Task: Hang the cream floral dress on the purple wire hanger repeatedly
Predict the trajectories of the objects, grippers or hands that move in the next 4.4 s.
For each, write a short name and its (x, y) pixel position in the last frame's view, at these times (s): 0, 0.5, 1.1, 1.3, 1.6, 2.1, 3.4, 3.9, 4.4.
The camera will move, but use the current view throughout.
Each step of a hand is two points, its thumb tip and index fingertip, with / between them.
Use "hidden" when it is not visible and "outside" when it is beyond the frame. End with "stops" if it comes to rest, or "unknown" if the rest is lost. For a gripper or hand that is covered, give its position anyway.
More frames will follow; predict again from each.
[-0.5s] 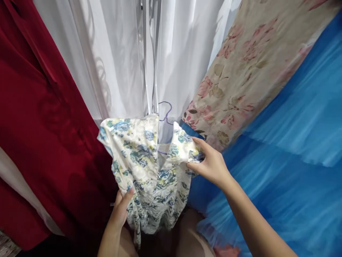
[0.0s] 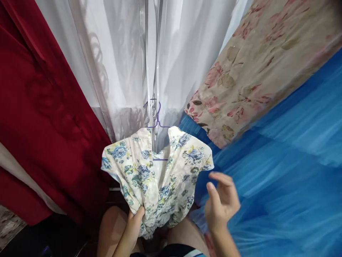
cream dress with blue floral print: (150, 169) (153, 175) (163, 162) (158, 159) (161, 161) (153, 165) (170, 170) (184, 191) (174, 218)
right hand: (205, 183)/(204, 176) (158, 191)/(163, 204) (165, 183)/(167, 195) (162, 172)/(165, 184) (161, 183)/(162, 194) (165, 136)/(162, 144) (182, 177)/(185, 186) (167, 197)/(163, 195) (186, 189)/(180, 192)

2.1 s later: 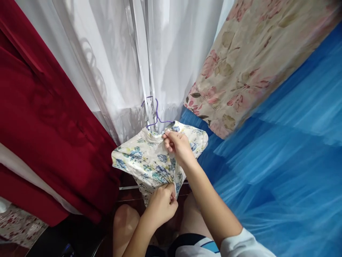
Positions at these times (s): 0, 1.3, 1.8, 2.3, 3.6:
cream dress with blue floral print: (156, 163) (174, 166) (188, 185) (180, 211) (171, 173)
left hand: (171, 201)/(174, 201) (140, 161)/(140, 164) (184, 176)/(186, 177) unknown
right hand: (164, 133)/(162, 141) (186, 172)/(189, 179) (172, 192)/(169, 190) (189, 183)/(185, 186) (201, 149)/(208, 156)

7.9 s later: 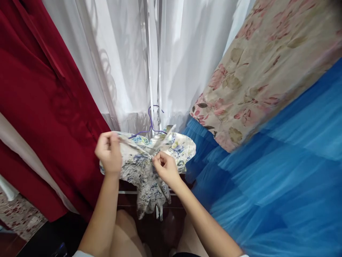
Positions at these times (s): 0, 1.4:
cream dress with blue floral print: (150, 166) (189, 207)
left hand: (114, 138)/(117, 139) (164, 212)/(161, 213)
right hand: (152, 160)/(157, 166) (203, 169)/(208, 167)

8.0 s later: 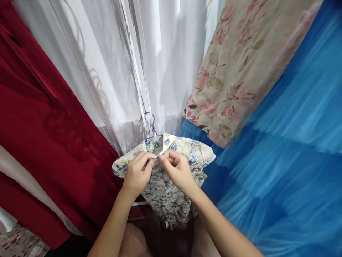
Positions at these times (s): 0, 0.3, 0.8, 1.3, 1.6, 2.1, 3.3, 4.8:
cream dress with blue floral print: (166, 178) (162, 168) (163, 180) (174, 165) (160, 168) (172, 159) (165, 211) (147, 192)
left hand: (155, 159)/(158, 160) (126, 148)/(126, 147) (114, 161)/(115, 159) (125, 162)/(125, 164) (115, 160)/(117, 158) (169, 188)/(170, 190) (140, 206)/(143, 207) (114, 164)/(113, 166)
right hand: (159, 158)/(163, 166) (159, 167)/(164, 174) (175, 179)/(180, 189) (163, 185)/(161, 178) (163, 191)/(161, 182) (168, 195)/(166, 174) (174, 175)/(176, 181) (165, 162)/(171, 168)

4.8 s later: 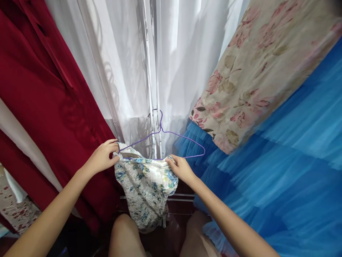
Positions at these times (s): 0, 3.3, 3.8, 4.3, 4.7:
cream dress with blue floral print: (147, 186) hidden hidden (146, 183) (151, 172)
purple wire hanger: (161, 137) hidden (155, 136) stops

